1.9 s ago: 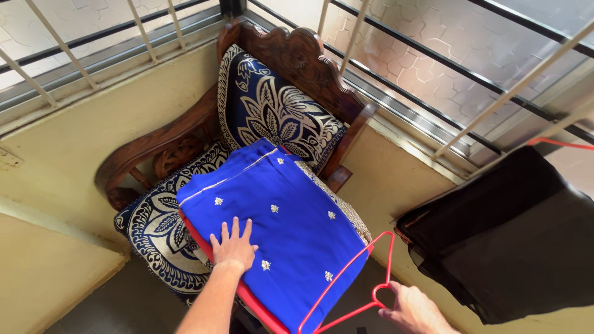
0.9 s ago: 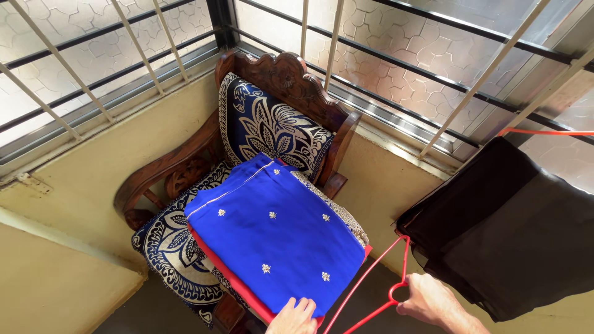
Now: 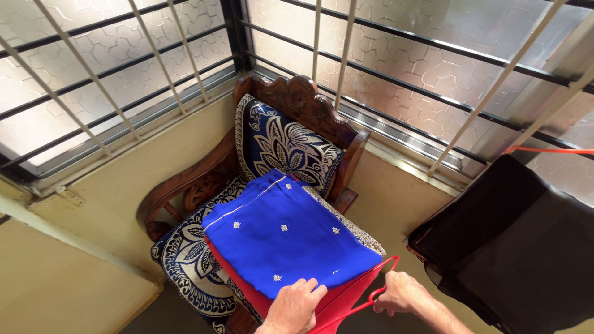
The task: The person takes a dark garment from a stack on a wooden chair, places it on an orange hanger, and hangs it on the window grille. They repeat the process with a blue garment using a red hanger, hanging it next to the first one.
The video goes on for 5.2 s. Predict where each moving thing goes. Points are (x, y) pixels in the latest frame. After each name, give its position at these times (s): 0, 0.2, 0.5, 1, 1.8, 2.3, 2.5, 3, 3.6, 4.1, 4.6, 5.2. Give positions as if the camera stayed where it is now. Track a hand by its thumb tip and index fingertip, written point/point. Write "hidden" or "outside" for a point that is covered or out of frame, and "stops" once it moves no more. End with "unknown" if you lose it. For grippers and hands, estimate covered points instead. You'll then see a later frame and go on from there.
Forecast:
red plastic hanger: (368, 297) (362, 291) (359, 290) (357, 290) (337, 231) (289, 221) (276, 211) (271, 208) (250, 198) (237, 199) (240, 205) (244, 208)
blue embroidered garment: (286, 238) (287, 237) (289, 238) (290, 239) (292, 242) (292, 242) (292, 242) (290, 236) (291, 228) (292, 224) (292, 225) (295, 229)
left hand: (306, 308)/(317, 297) (306, 309)/(317, 300) (310, 308)/(320, 305) (321, 321)/(320, 304) (269, 275)/(267, 261) (237, 250)/(227, 243) (233, 241)/(221, 234) (226, 229)/(223, 232) (218, 202)/(229, 211) (227, 213)/(214, 206) (226, 222)/(217, 208) (220, 219)/(221, 223)
right hand: (379, 308)/(389, 305) (374, 300)/(378, 296) (369, 294)/(372, 290) (370, 294)/(378, 297) (350, 243)/(362, 224) (300, 230)/(311, 211) (286, 220)/(297, 202) (279, 216)/(290, 201) (260, 206)/(265, 188) (247, 210)/(251, 190) (249, 214)/(256, 195) (252, 219)/(260, 200)

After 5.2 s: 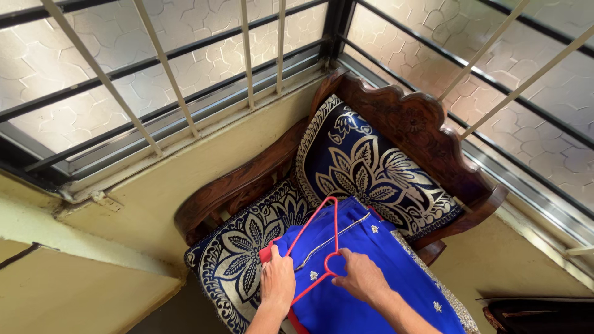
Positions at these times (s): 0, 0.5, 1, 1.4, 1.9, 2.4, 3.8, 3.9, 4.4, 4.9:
red plastic hanger: (321, 262) (321, 257) (333, 254) (328, 255) (366, 264) (373, 270) (394, 291) (392, 292) (396, 293) (398, 298)
blue embroidered garment: (357, 274) (354, 261) (353, 257) (358, 257) (355, 262) (357, 264) (356, 273) (356, 273) (367, 278) (363, 274)
left hand: (285, 264)/(285, 269) (294, 268)/(286, 255) (307, 267)/(300, 260) (319, 267)/(301, 253) (302, 263)/(305, 247) (325, 247)/(316, 250) (333, 259)/(314, 255) (343, 257)/(316, 250) (352, 267)/(345, 256) (342, 257)/(348, 237)
right hand: (334, 282)/(341, 252) (333, 281)/(342, 253) (343, 279)/(352, 252) (341, 280)/(347, 252) (375, 281)/(383, 255) (380, 292)/(389, 266) (402, 316)/(409, 287) (400, 317)/(407, 286) (405, 320)/(410, 289) (420, 315)/(413, 295)

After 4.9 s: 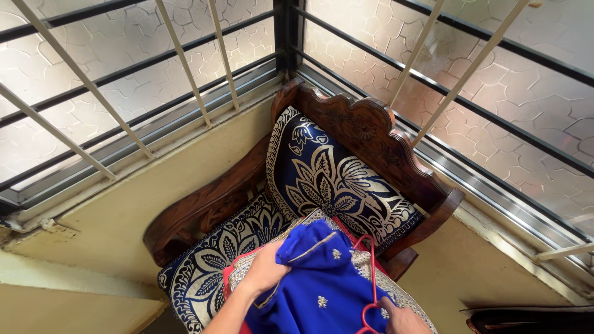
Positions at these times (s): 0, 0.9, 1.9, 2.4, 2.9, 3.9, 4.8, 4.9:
red plastic hanger: (366, 308) (390, 333) outside outside outside outside outside outside
blue embroidered garment: (317, 286) (308, 291) (318, 306) stops
left hand: (291, 269)/(298, 248) (261, 284)/(212, 279) (288, 331)/(288, 297) outside/(306, 304) outside/(313, 303) outside/(307, 307) outside outside
right hand: (387, 325)/(381, 304) outside outside outside outside outside outside outside

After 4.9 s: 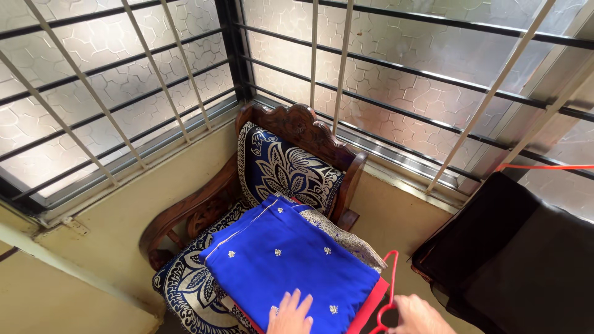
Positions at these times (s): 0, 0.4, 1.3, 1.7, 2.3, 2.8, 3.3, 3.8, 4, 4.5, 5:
red plastic hanger: (383, 309) (380, 330) (386, 316) (371, 290) (301, 176) (253, 62) outside outside outside (521, 195) outside
blue embroidered garment: (290, 267) (290, 267) (290, 267) (282, 262) (267, 210) (235, 148) (260, 151) (321, 200) (340, 219) outside outside
left hand: (308, 323)/(307, 297) (301, 324)/(299, 296) outside/(312, 324) (318, 306)/(314, 302) (270, 195)/(265, 202) (238, 106)/(241, 123) (287, 54)/(299, 78) (344, 164)/(353, 197) (195, 164)/(165, 171) outside/(62, 279) unknown
right hand: (394, 325)/(394, 308) outside outside/(393, 317) (380, 309)/(378, 286) (303, 218)/(300, 218) (260, 125)/(266, 124) (329, 34)/(332, 46) (542, 99)/(517, 102) outside unknown

